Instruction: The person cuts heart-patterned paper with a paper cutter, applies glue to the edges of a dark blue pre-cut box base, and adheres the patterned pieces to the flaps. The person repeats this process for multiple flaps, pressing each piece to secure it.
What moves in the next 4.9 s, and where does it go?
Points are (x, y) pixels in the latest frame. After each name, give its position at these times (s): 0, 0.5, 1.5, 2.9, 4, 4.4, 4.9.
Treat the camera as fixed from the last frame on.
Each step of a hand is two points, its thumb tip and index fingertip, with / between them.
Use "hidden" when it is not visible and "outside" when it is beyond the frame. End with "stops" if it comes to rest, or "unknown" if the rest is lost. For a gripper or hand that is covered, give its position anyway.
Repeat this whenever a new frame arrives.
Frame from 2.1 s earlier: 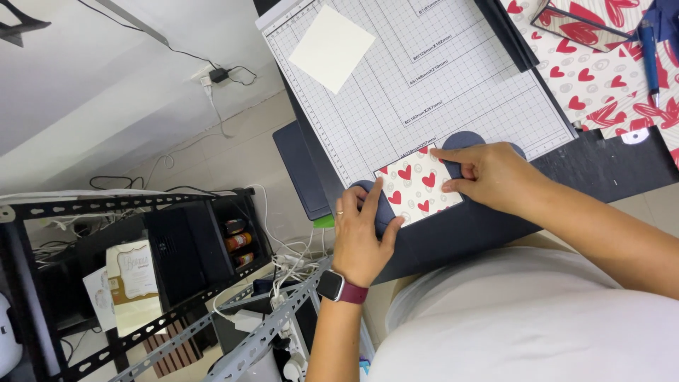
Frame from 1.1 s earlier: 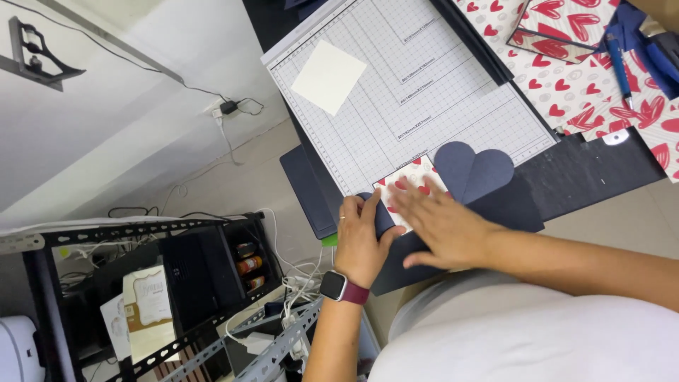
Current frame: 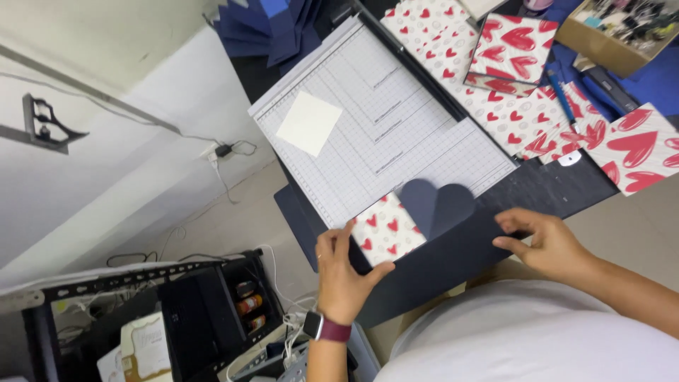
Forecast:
dark blue pre-cut box base: (422, 271) (366, 251) (351, 214) stops
heart-patterned paper square: (387, 230) (323, 254) (313, 245) stops
heart-patterned paper piece with white back: hidden (422, 6) (422, 6) outside (379, 36) stops
left hand: (393, 265)/(352, 220) (422, 251)/(388, 205) (402, 162)/(380, 134) (385, 93)/(376, 82) (379, 68)/(363, 56) stops
right hand: (496, 241)/(496, 223) (351, 177)/(340, 177) (438, 15)/outside outside (393, 16)/(395, 1) stops

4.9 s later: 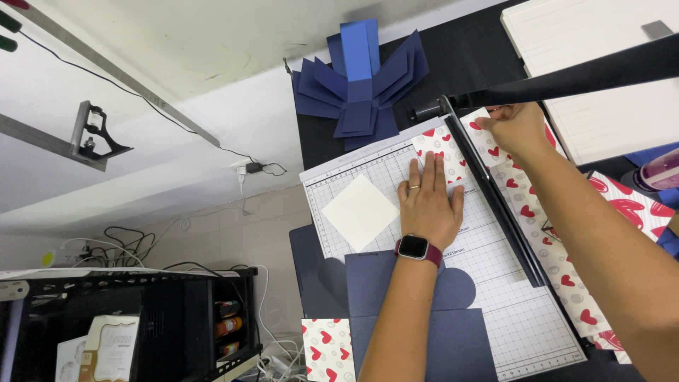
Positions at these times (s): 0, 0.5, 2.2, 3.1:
heart-patterned paper piece with white back: (458, 146) (458, 147) (458, 165) (458, 165)
black paper cutter blade arm: (626, 66) (626, 66) outside outside
left hand: (460, 186)/(440, 161) (460, 185)/(439, 160) (440, 186)/(437, 158) (438, 185)/(435, 156)
right hand: (483, 128)/(489, 113) (481, 126)/(487, 111) outside outside

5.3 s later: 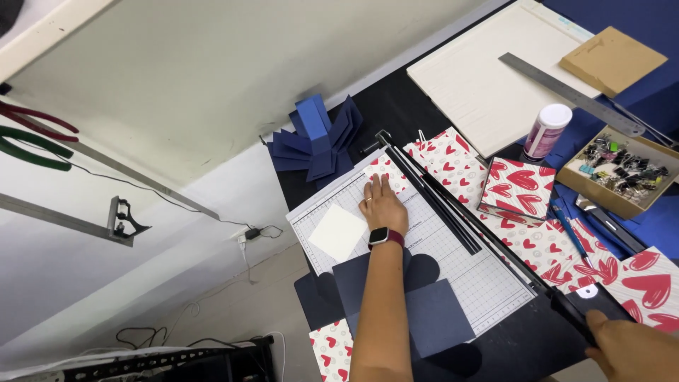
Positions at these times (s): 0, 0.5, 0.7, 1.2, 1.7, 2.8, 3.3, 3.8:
black paper cutter blade arm: (507, 255) (428, 56) (440, 52) stops
left hand: (388, 198)/(382, 177) (395, 193)/(380, 180) (397, 191)/(384, 182) (398, 195)/(389, 182) (397, 195)/(392, 182) (409, 193)/(397, 182) (410, 190)/(387, 175) (411, 190)/(387, 175)
right hand: (590, 354)/(598, 337) (585, 19)/(622, 46) (506, 50)/(508, 57) (419, 166)/(416, 160) (427, 184)/(419, 166) (421, 167)/(422, 160) (409, 166)/(407, 156) (409, 167)/(405, 156)

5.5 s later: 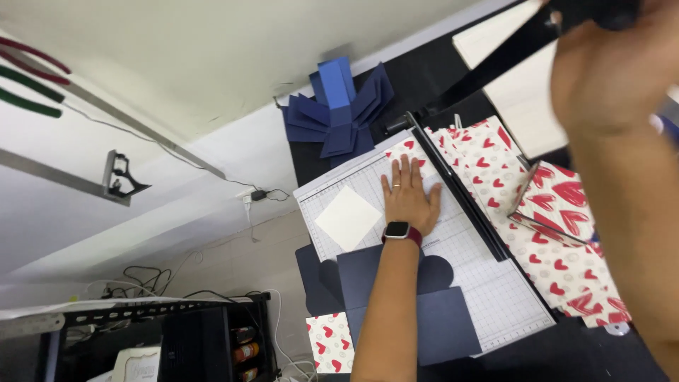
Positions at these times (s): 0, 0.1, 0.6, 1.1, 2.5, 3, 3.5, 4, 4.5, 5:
dark blue pre-cut box base: (382, 329) (382, 329) (382, 329) (382, 329) (350, 370) (353, 356) (423, 345) (423, 363) stops
heart-patterned paper square: (330, 343) (330, 343) (330, 343) (330, 343) (313, 367) (321, 366) (366, 371) outside outside outside
heart-patterned paper piece with white back: (412, 161) (412, 161) (412, 161) (412, 161) (440, 270) (392, 317) (395, 281) (393, 299) stops
black paper cutter blade arm: (536, 32) (527, 45) (531, 262) (498, 46) (449, 82) stops
left hand: (438, 184)/(414, 160) (432, 184)/(414, 159) (433, 183)/(415, 159) (444, 196)/(418, 168) (372, 355)/(355, 331) (328, 300)/(320, 280) (357, 277)/(355, 273) (375, 339)/(364, 319) (373, 333)/(360, 310) (372, 332)/(359, 310)
right hand: (615, 10)/(567, 17) (655, 50)/(659, 34) (618, 381)/(608, 314) outside/(661, 63) (466, 294)/(457, 287) (414, 328)/(414, 334) (427, 301)/(425, 289) (423, 309)/(420, 296) (416, 310)/(416, 297) (416, 309)/(417, 297)

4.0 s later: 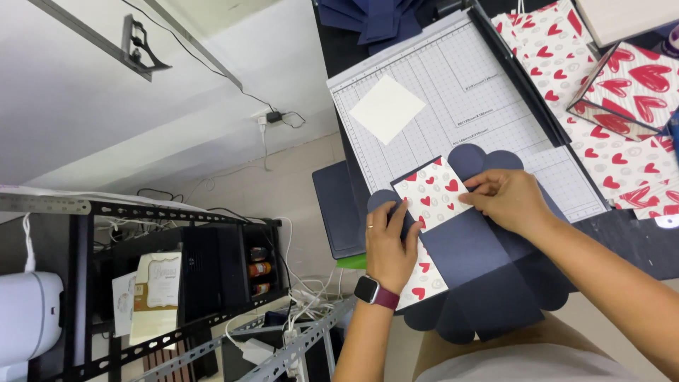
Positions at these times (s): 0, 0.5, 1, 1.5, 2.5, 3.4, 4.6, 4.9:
heart-patterned paper piece with white back: (433, 194) (430, 194) (429, 194) (429, 195) (428, 193) (419, 188) (409, 207) (415, 213)
purple and white glue bottle: (673, 38) (673, 38) (673, 38) (673, 38) (673, 38) (673, 38) outside outside
left hand: (418, 223)/(405, 204) (414, 219)/(400, 199) (414, 218)/(399, 198) (413, 218)/(398, 198) (415, 221)/(397, 199) (449, 226)/(419, 192) (401, 192)/(430, 173) (399, 200)/(436, 178)
right hand: (468, 199)/(466, 188) (461, 200)/(461, 188) (461, 199)/(462, 188) (461, 200)/(463, 187) (462, 203)/(456, 181) (442, 181)/(440, 157) (659, 48)/outside (660, 46)/outside

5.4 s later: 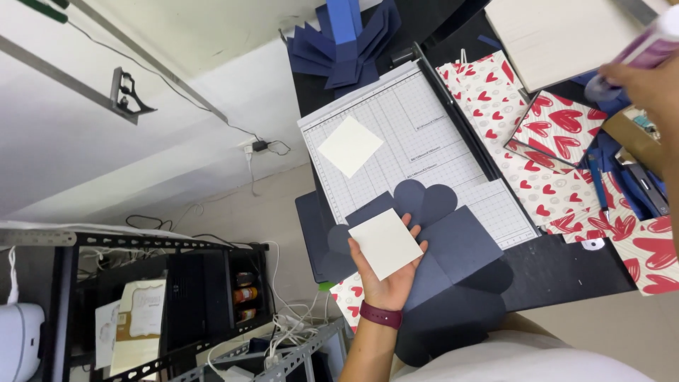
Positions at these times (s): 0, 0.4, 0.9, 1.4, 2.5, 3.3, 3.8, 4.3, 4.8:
purple and white glue bottle: (643, 53) outside (423, 169) (413, 177) (430, 207) (426, 224) (397, 240) (387, 234) (371, 217)
right hand: (603, 65)/(634, 59) (658, 11)/(678, 25) (424, 180)/(429, 151) (409, 181)/(419, 157) (428, 213)/(437, 187) (423, 229)/(432, 200) (396, 244)/(404, 213) (387, 237)/(396, 207) (369, 218)/(384, 192)

